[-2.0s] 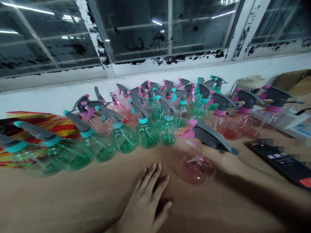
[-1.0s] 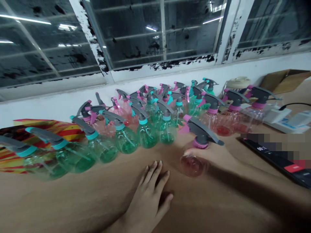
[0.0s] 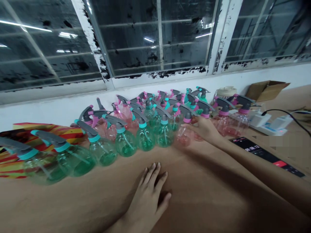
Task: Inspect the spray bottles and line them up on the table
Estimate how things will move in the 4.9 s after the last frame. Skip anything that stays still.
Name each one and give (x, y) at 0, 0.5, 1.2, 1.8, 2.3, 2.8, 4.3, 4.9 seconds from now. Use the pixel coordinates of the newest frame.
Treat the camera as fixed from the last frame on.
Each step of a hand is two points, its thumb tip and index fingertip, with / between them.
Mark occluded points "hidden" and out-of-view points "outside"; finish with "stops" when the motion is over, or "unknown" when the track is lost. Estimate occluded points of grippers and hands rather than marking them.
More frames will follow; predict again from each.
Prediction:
pink spray bottle with grey head: (199, 128) (199, 128) (206, 130) (230, 183) (212, 171) (179, 159) (182, 156) (181, 154)
right hand: (184, 124)/(189, 125) (197, 123)/(200, 120) (205, 126)/(209, 122) (216, 170)/(214, 135) (195, 145)/(189, 135) (171, 150)/(169, 148) (172, 150)/(174, 151) (173, 152)/(166, 136)

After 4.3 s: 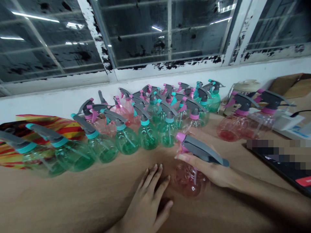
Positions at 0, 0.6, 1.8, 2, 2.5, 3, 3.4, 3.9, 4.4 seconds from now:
pink spray bottle with grey head: (190, 173) (190, 173) (193, 176) (193, 176) (193, 177) (194, 178) (194, 178) (197, 179) (196, 181)
right hand: (177, 156)/(179, 156) (178, 159)/(170, 138) (180, 157)/(173, 145) (181, 157)/(174, 152) (181, 156)/(182, 160) (182, 160)/(174, 147) (182, 158)/(180, 160) (182, 159)/(184, 166) (185, 178)/(178, 152)

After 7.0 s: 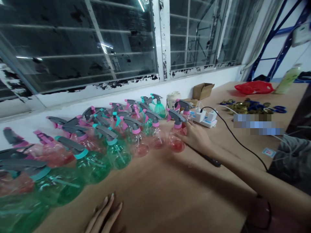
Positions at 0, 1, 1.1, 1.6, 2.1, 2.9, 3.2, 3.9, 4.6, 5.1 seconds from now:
pink spray bottle with grey head: (177, 138) (118, 229) outside outside outside outside outside outside (96, 230) (98, 229)
right hand: (175, 132)/(180, 126) (125, 204)/(128, 190) (117, 200)/(118, 186) (109, 202)/(105, 195) unknown

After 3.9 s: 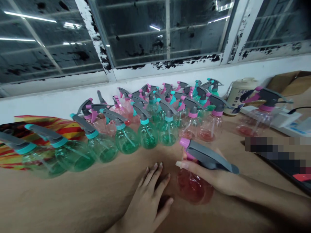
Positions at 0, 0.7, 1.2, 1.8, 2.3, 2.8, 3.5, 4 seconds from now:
right hand: (177, 162)/(187, 167) (180, 159)/(178, 157) (176, 157)/(185, 161) (179, 157)/(172, 140) (176, 158)/(178, 156) (178, 159)/(174, 149) (179, 158)/(179, 158) (178, 162)/(174, 154)

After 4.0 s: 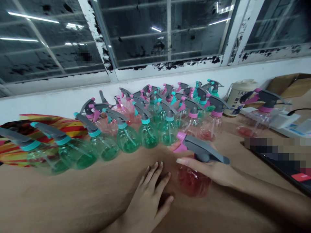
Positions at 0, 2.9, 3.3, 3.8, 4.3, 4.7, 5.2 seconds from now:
pink spray bottle with grey head: (194, 175) (232, 125) stops
pink spray bottle with grey head: (255, 122) (265, 115) outside (171, 203) (154, 198) (146, 189) (139, 179)
right hand: (178, 159)/(174, 153) (264, 101)/(261, 104) (279, 124)/(270, 121) (169, 172)/(171, 156) (161, 171)/(155, 146) (161, 164)/(154, 161) (152, 169)/(149, 157)

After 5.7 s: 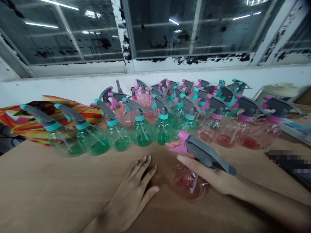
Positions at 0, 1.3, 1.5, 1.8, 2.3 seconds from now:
right hand: (180, 159)/(173, 149) (181, 162)/(177, 159) (182, 162)/(174, 152) (182, 164)/(174, 150) (180, 161)/(179, 157)

